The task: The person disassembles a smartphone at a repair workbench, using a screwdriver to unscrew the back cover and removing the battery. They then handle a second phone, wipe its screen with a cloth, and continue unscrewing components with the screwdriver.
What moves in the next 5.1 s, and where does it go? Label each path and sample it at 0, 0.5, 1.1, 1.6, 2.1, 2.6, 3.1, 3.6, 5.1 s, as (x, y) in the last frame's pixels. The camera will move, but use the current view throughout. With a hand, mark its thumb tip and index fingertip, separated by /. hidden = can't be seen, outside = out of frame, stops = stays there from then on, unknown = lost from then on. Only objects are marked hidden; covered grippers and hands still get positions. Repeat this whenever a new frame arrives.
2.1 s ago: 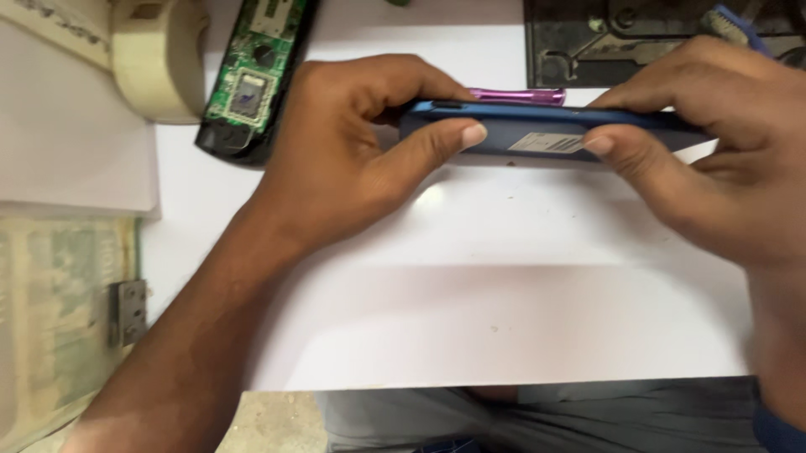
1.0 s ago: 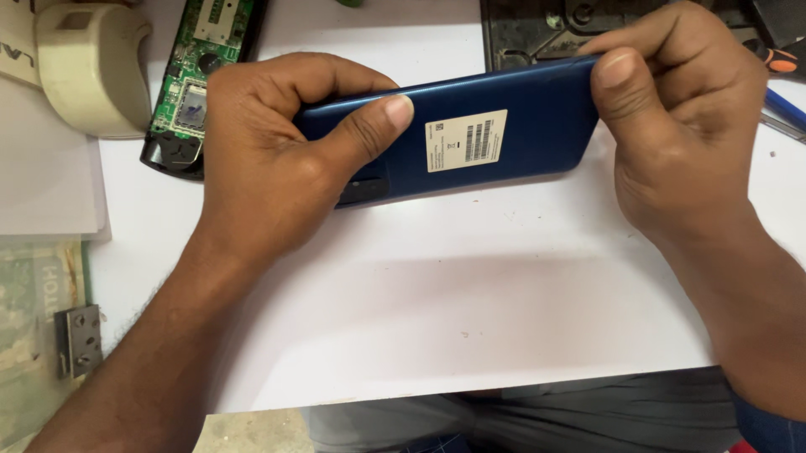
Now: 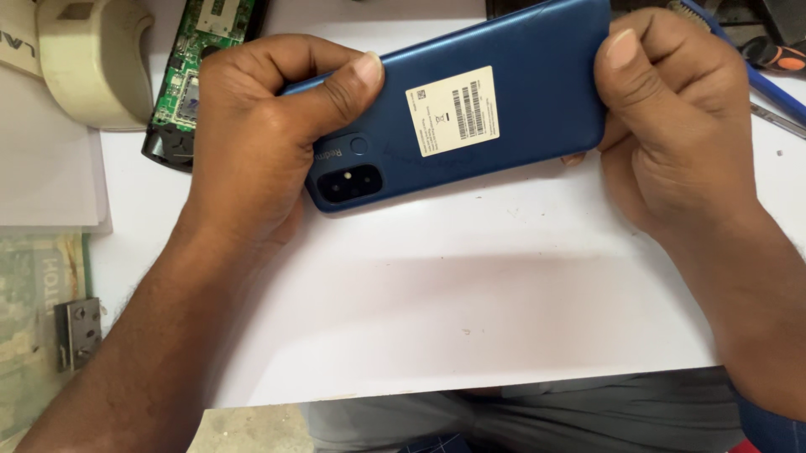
blue Redmi smartphone body: (453, 111) (464, 101) (463, 97) (491, 117) (522, 137) (499, 94) (483, 75) (476, 89) (403, 108)
left hand: (375, 71)/(383, 78) (368, 59)/(381, 84) (365, 53)/(384, 94) (412, 95)/(440, 118) (425, 106)/(458, 146) (442, 108)/(463, 113) (428, 95)/(450, 91) (471, 131)/(431, 48) (359, 36)/(366, 44)
right hand: (624, 56)/(602, 110) (630, 38)/(595, 112) (628, 46)/(572, 135) (645, 32)/(582, 137) (575, 113)/(563, 192) (542, 137)/(537, 206) (527, 169)/(542, 218) (486, 222)/(539, 238) (489, 220)/(511, 184)

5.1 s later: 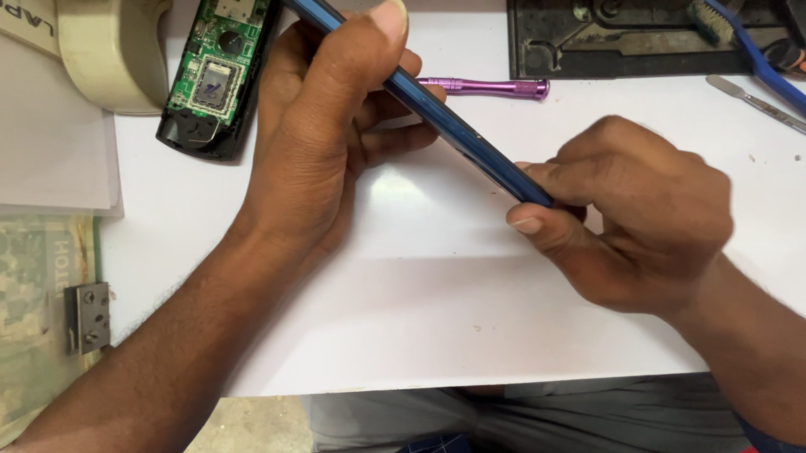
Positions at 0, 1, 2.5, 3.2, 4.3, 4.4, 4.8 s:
blue Redmi smartphone body: (422, 101) (416, 94) (423, 83) (519, 104) (530, 108) (531, 113) (547, 93)
left hand: (387, 22)/(386, 36) outside/(398, 43) (406, 71)/(375, 18) (437, 110)/(412, 124) (475, 131)/(481, 92) (479, 125)/(479, 84) (434, 85)/(413, 81)
right hand: (503, 218)/(526, 181) (502, 213)/(539, 173) (567, 121)/(576, 114) (622, 105)/(652, 68) (629, 90)/(651, 72) (630, 82)/(653, 73) (655, 61)/(671, 50)

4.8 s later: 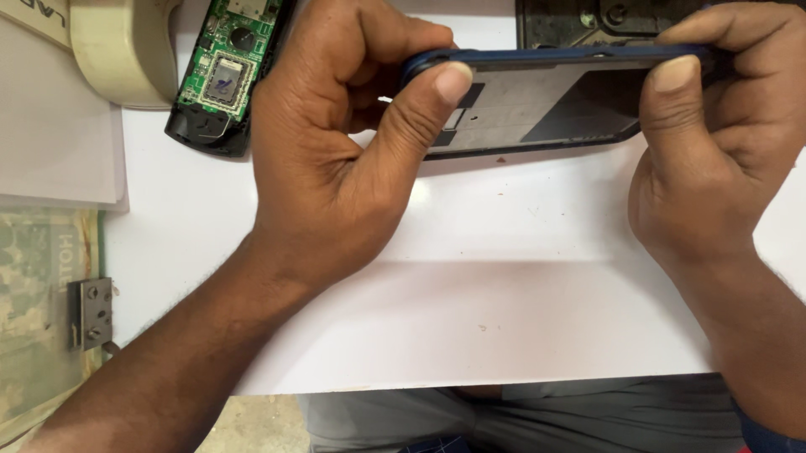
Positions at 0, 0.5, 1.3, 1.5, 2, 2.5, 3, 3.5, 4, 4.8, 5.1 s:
blue Redmi smartphone body: (554, 98) (544, 127) (524, 110) (486, 78) (489, 95) (453, 124) (377, 146) (379, 158) (416, 163) (492, 151) (489, 128)
purple precision screwdriver: (489, 89) (489, 89) (489, 89) (489, 89) (489, 89) (489, 89) (489, 89) (497, 99) (559, 28) (571, 35) (571, 35)
left hand: (447, 88)/(425, 83) (499, 141)/(480, 110) (476, 148)/(466, 99) (471, 123)/(452, 69) (449, 74)/(401, 15) (380, 26)/(405, 23) outside/(384, 22) outside/(411, 38) outside/(395, 62) (396, 72)/(408, 52) (385, 66)/(416, 50)
right hand: (659, 69)/(673, 59) (643, 90)/(656, 65) (613, 111)/(574, 114) (536, 163)/(534, 120) (561, 159)/(578, 124) (597, 189)/(558, 149) (564, 96)/(567, 83) (530, 118)/(542, 105) (611, 68)/(615, 72) (581, 80)/(591, 74) (557, 103)/(579, 72)

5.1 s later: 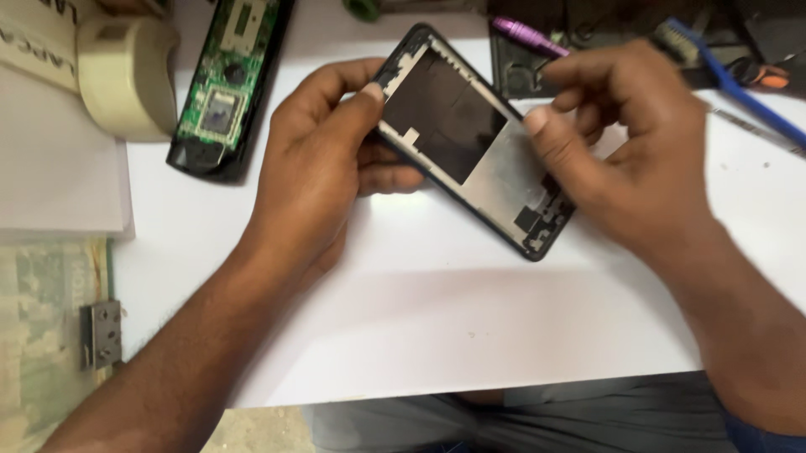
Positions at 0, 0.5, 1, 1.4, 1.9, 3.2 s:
blue Redmi smartphone body: (472, 142) (465, 150) (453, 126) (486, 145) (503, 196) (491, 209)
left hand: (369, 90)/(399, 73) (370, 83)/(397, 82) (429, 148)/(440, 130) (457, 171)/(470, 149) (472, 199)/(486, 184) (469, 254)/(471, 177)
right hand: (535, 116)/(554, 86) (531, 136)/(512, 121) (524, 132)/(517, 94) (506, 246)/(565, 145) (577, 273)/(581, 216) (482, 329)/(579, 225)

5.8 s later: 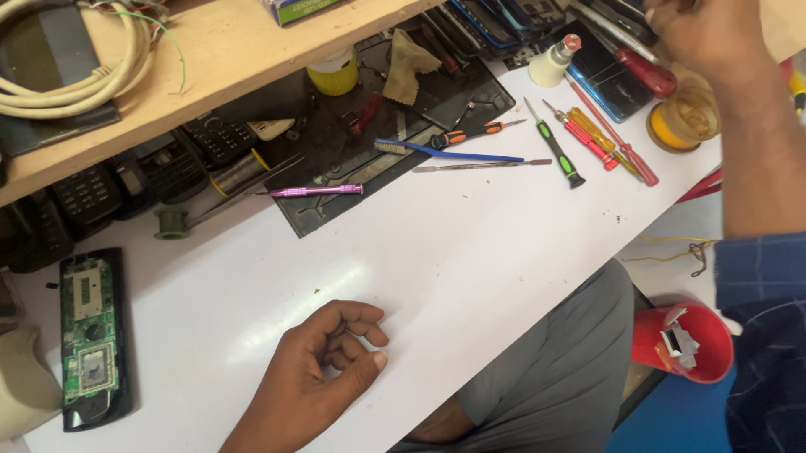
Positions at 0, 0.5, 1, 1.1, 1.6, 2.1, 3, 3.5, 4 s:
black smartphone without back cover: hidden (642, 14) (631, 13) (637, 17) (535, 138) (372, 245) (296, 295) (294, 297) (310, 324)
pale yellow cleaning cloth: (408, 65) (408, 65) (408, 65) (408, 65) (408, 65) (408, 65) hidden hidden (280, 298)
left hand: (384, 359)/(386, 321) (383, 358)/(386, 321) (388, 358)/(388, 319) (389, 358)/(388, 320) (374, 337)/(369, 303) (343, 296)/(310, 255) (240, 283)/(318, 267) (230, 284)/(283, 226) (247, 271)/(308, 226)
right hand: outside (623, 39)/(634, 4) (652, 2)/outside (663, 1)/(684, 11) (579, 162)/(586, 177) (414, 271)/(430, 273) unknown

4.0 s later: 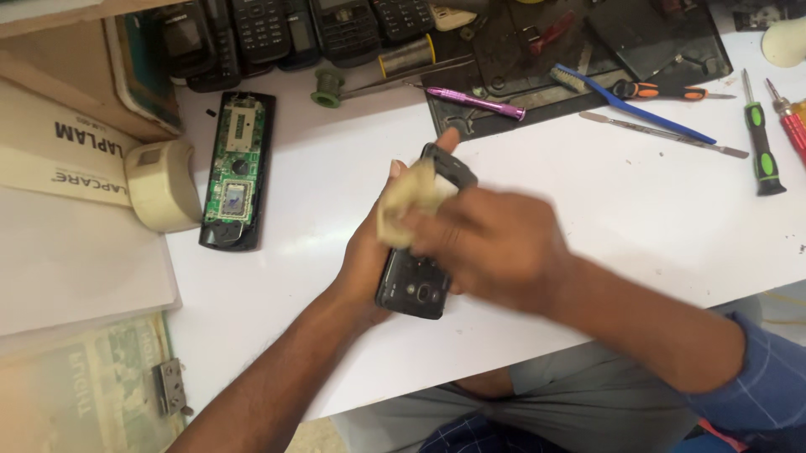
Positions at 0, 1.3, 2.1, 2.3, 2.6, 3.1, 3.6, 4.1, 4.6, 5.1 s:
black smartphone without back cover: (423, 239) (420, 215) (403, 244) (402, 236) (407, 232) (412, 225) (411, 214) (437, 211) (434, 223) (437, 224)
pale yellow cleaning cloth: (411, 201) (451, 204) (429, 166) (399, 205) (410, 156) (432, 130) (423, 268) (414, 252) (464, 124) (452, 221)
left hand: (387, 164)/(450, 141) (381, 158)/(428, 144) (375, 182)/(439, 181) (369, 179)/(424, 162) (373, 170)/(434, 157) (369, 162)/(449, 164) (375, 163)/(419, 129) (368, 158)/(457, 147) (420, 175)/(462, 146) (403, 168)/(455, 151)
right hand: (425, 239)/(407, 207) (457, 253)/(453, 231) (426, 227)/(422, 201) (401, 257)/(407, 251) (410, 211)/(406, 203) (416, 181)/(419, 174) (421, 298)/(421, 291) (417, 285)/(408, 290) (455, 147)/(470, 139) (433, 262)/(437, 255)

